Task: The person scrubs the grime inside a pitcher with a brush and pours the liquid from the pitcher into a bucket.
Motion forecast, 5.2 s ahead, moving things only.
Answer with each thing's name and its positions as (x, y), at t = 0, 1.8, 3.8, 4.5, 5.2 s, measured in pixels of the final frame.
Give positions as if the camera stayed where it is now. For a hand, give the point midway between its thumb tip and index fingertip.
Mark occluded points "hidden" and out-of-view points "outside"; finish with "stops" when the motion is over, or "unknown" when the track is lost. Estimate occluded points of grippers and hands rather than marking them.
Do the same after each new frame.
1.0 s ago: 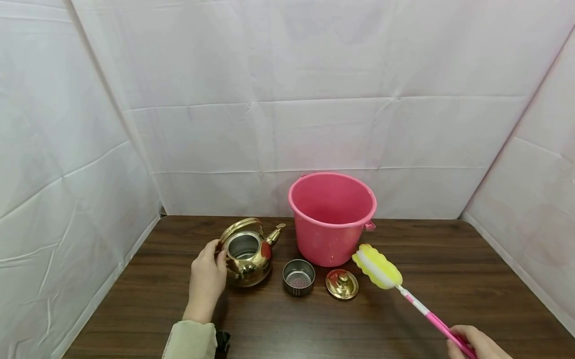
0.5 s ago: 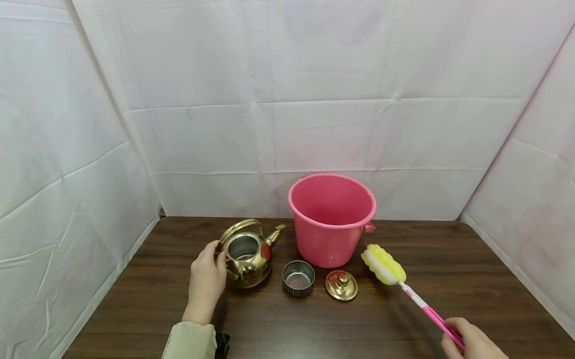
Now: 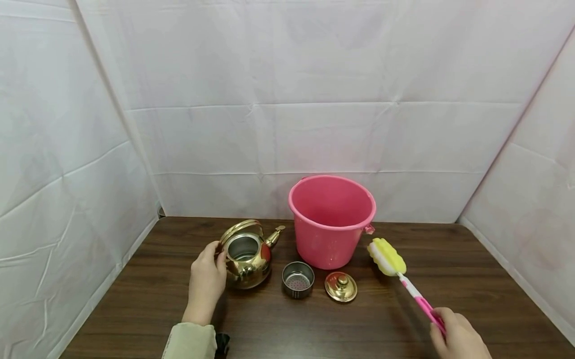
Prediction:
yellow sponge brush with pink and white handle: (405, 282) (392, 292) stops
right hand: (428, 314) (395, 319) (311, 269) (301, 262) (292, 255)

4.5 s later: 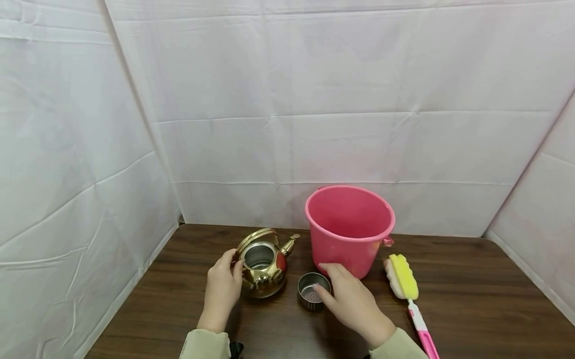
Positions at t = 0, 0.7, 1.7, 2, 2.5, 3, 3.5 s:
right hand: (317, 272) (308, 264) (292, 253) (290, 250) (288, 247) (282, 244) unknown

